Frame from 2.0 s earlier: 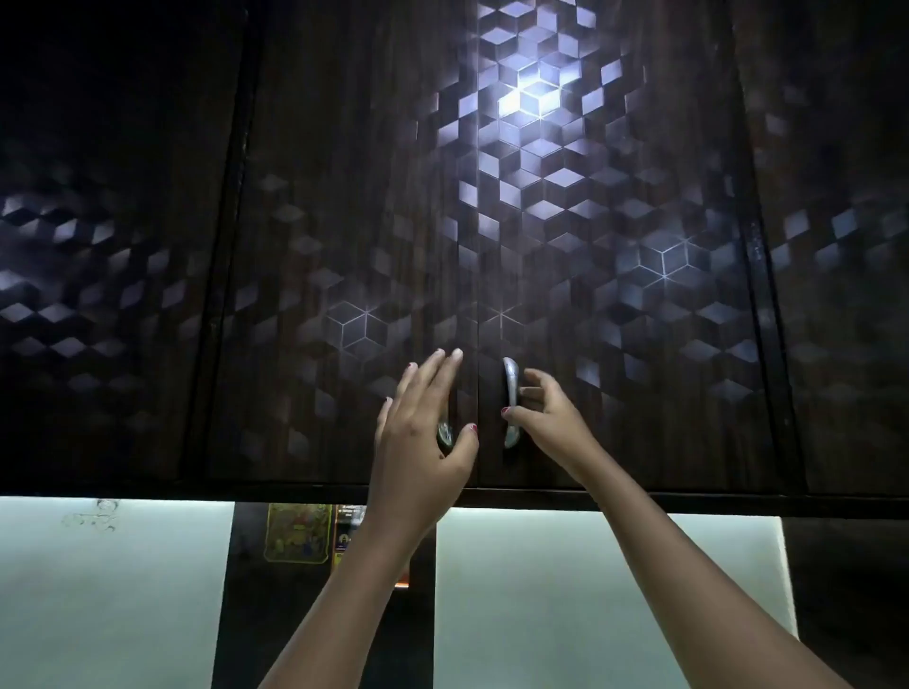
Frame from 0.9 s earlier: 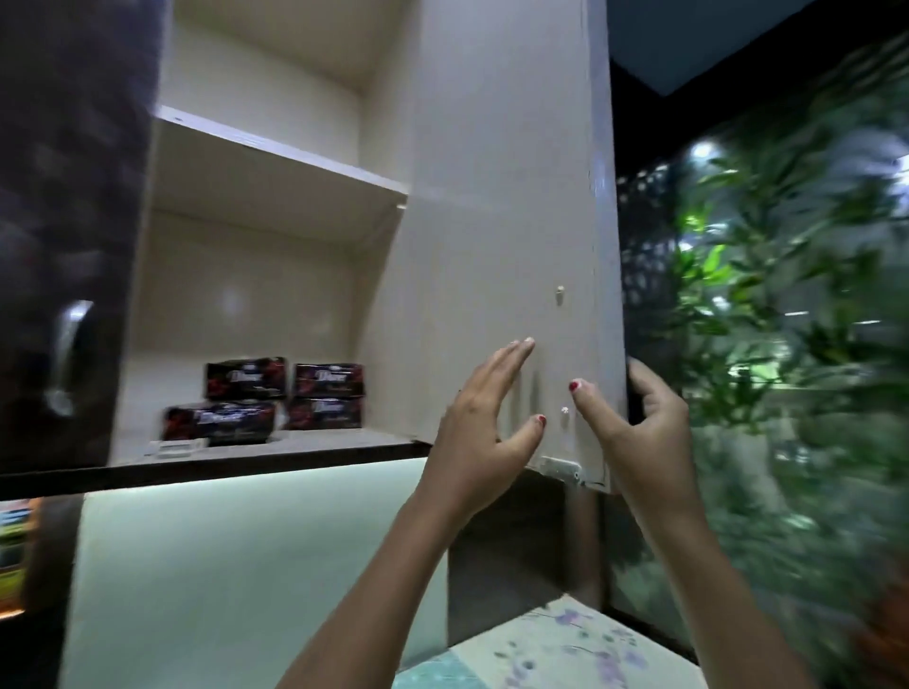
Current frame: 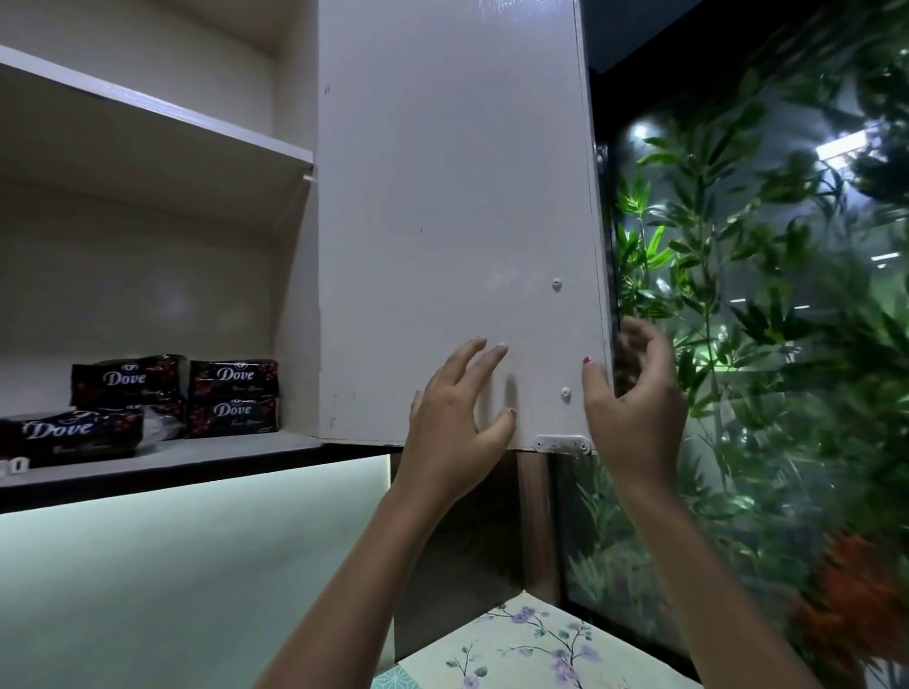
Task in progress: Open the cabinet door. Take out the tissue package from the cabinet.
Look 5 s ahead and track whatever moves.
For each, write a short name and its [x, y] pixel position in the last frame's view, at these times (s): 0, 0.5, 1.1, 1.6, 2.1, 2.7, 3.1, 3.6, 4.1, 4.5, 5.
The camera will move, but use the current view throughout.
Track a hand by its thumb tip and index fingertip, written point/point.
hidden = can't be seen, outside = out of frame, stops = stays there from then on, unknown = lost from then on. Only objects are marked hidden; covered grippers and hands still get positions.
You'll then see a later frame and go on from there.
black and clear Dove tissue wrapper: [74, 435] [74, 435] [74, 435] [74, 435] [74, 435] [74, 435] [74, 435] [74, 435] [63, 439] outside outside
left hand: [512, 408]/[509, 340] [80, 385]/[81, 280] outside unknown
right hand: [592, 357]/[621, 323] [233, 367]/[250, 328] outside unknown

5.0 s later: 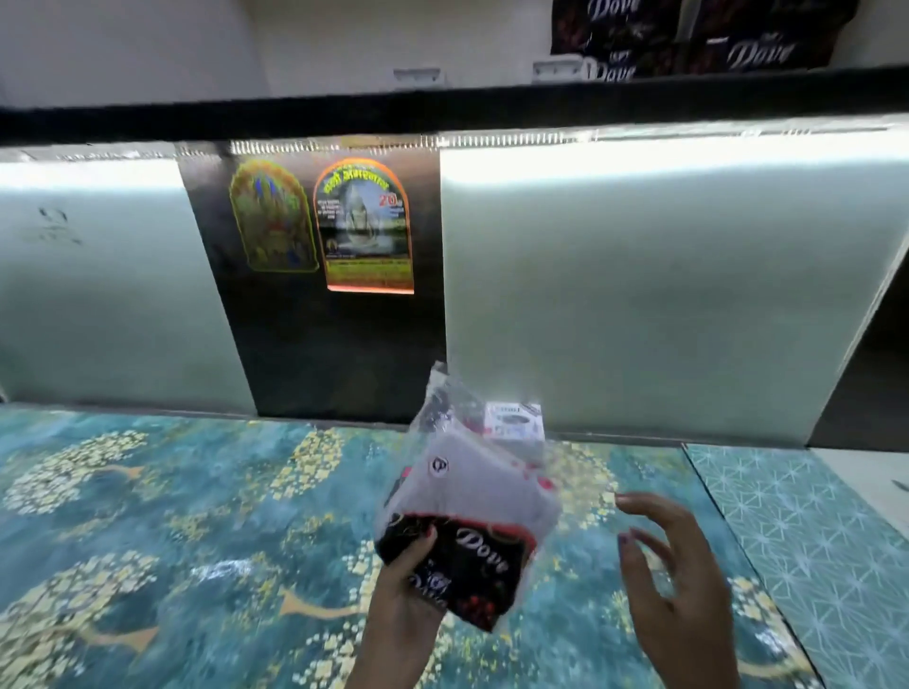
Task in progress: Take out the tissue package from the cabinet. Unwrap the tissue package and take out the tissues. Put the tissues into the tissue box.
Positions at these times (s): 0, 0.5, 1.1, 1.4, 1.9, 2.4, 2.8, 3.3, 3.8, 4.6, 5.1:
black and clear Dove tissue wrapper: [466, 519] [424, 521] [479, 519] [470, 499] [458, 514] [474, 504] stops
stack of white tissues: [469, 511] [437, 516] [497, 536] [577, 501] [502, 527] stops
white tissue box with stickers and oval slot: [514, 429] [514, 429] [514, 429] [514, 429] [514, 429] [514, 429] [512, 426] [530, 441] [499, 498] [393, 543] [393, 524]
square gray tissue box lid with black feet: hidden hidden hidden hidden hidden hidden hidden [562, 460] [533, 524] [620, 586] [605, 576]
left hand: [454, 549]/[446, 490] [403, 512]/[418, 523] [460, 508]/[468, 521] [439, 503]/[448, 522] [464, 527]/[459, 545] [486, 468]/[482, 446] [502, 449]/[508, 420] [508, 515]/[521, 465] [490, 594]/[520, 544] [364, 558]/[363, 574] [416, 529]/[426, 507]
right hand: [619, 528]/[616, 503] [504, 539]/[506, 502] [492, 558]/[516, 545] [587, 518]/[609, 508] [512, 538]/[526, 530] [565, 492]/[583, 478] [603, 519]/[613, 503] [542, 467]/[554, 429] [529, 544]/[532, 472] [652, 568]/[641, 574] [593, 574]/[601, 539]

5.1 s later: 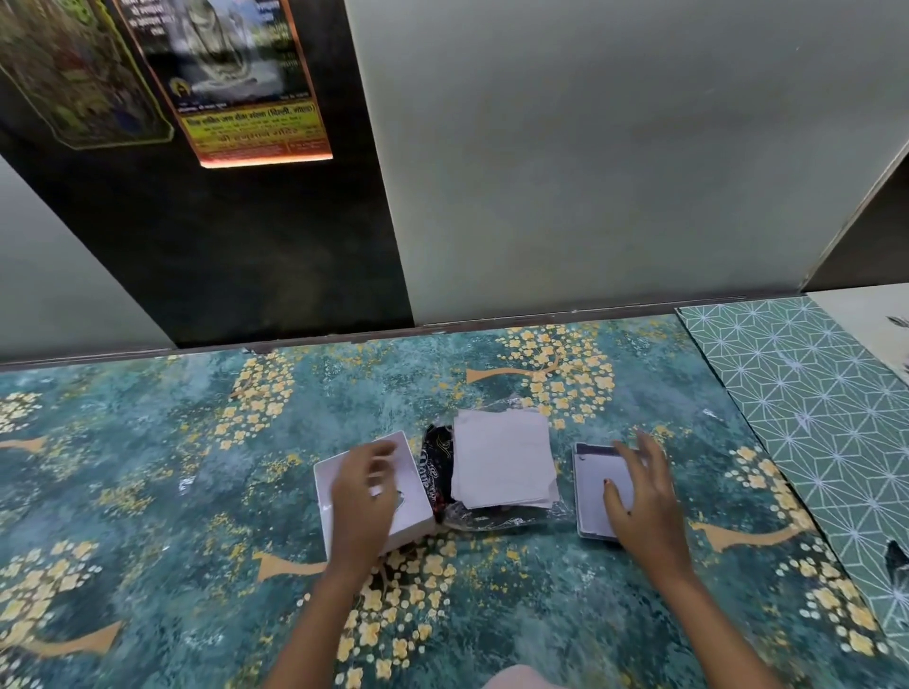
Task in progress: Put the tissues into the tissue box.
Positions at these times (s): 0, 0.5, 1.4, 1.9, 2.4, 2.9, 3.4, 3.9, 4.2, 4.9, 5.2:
stack of white tissues: [503, 457] [507, 460] [502, 458] [369, 479] [368, 489] [367, 489] [366, 498] [371, 495] [372, 495] [373, 498] [390, 504]
square gray tissue box lid with black feet: [608, 492] [608, 492] [608, 492] [608, 492] [608, 492] [608, 492] [608, 492] [608, 492] [608, 492] [620, 492] [618, 431]
left hand: [398, 473]/[405, 446] [496, 446]/[447, 448] [498, 454]/[479, 427] [342, 466]/[343, 476] [335, 486]/[324, 476] [354, 498]/[343, 456] [351, 510]/[356, 470] [369, 528]/[367, 475] [341, 515]/[346, 486] [320, 507]/[325, 487] [342, 512]/[336, 489]
right hand: [602, 481]/[608, 442] [529, 484]/[548, 437] [540, 467]/[558, 421] [403, 471]/[397, 445] [401, 475]/[407, 449] [386, 496]/[375, 442] [388, 504]/[380, 455] [386, 520]/[386, 469] [381, 527]/[389, 470] [606, 562]/[609, 523] [625, 449]/[625, 449]

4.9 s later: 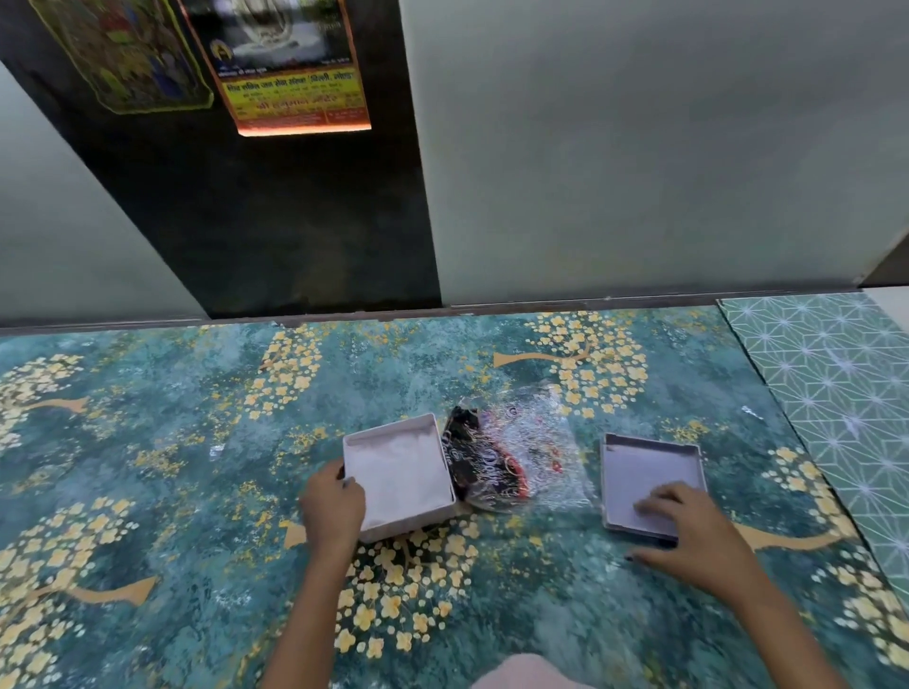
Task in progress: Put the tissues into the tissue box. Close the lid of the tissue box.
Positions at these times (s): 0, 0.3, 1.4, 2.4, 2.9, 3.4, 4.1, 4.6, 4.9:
white tissue box with stickers and oval slot: [399, 480] [418, 485] [406, 500] [410, 490] [415, 492] [417, 495] [460, 413] [503, 372] [500, 334]
square gray tissue box lid with black feet: [652, 486] [657, 424] [413, 473] [419, 483] [422, 490] [424, 490] hidden hidden hidden
left hand: [346, 481]/[351, 462] [368, 487]/[362, 465] [377, 484]/[361, 455] [369, 451]/[372, 447] [371, 448]/[365, 443] [372, 451]/[379, 446] [385, 401]/[409, 416] [416, 361]/[440, 362] [476, 349]/[475, 351]
right hand: [632, 555]/[636, 516] [662, 443]/[662, 442] [445, 443]/[452, 440] [426, 455]/[441, 407] [428, 461]/[436, 423] [432, 460]/[438, 417] [505, 376]/[500, 396] [524, 365]/[544, 334] [513, 337]/[530, 311]

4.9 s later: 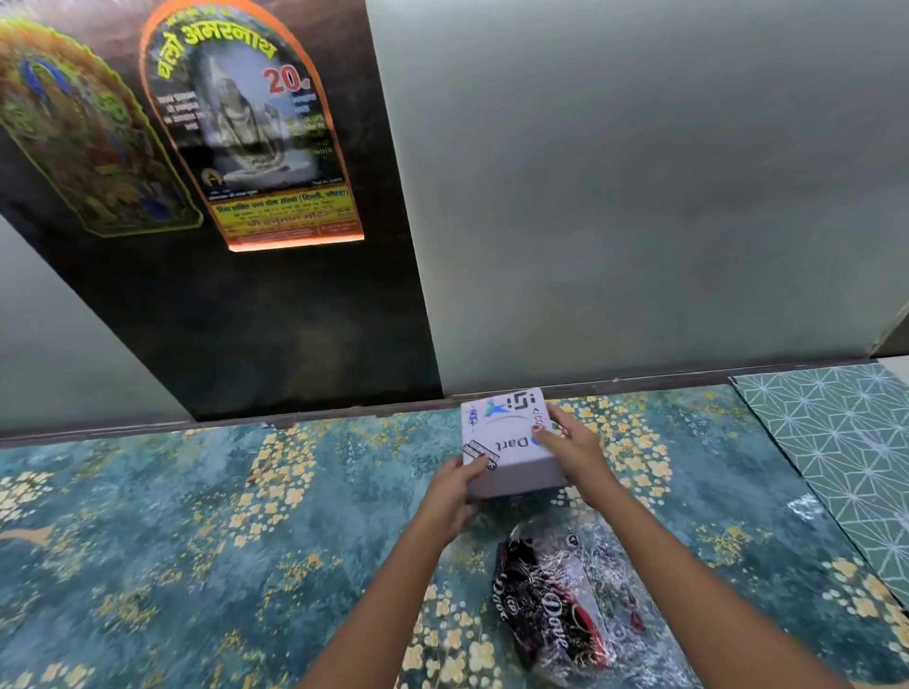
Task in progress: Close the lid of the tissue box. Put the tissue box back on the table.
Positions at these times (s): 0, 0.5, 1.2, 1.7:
black and clear Dove tissue wrapper: [579, 597] [579, 597] outside outside
white tissue box with stickers and oval slot: [511, 442] [488, 403] [491, 412] [491, 412]
left hand: [486, 458]/[484, 456] [463, 408]/[465, 405] outside/[606, 637] outside
right hand: [524, 441]/[540, 407] [510, 453]/[509, 404] [645, 680]/[605, 608] outside

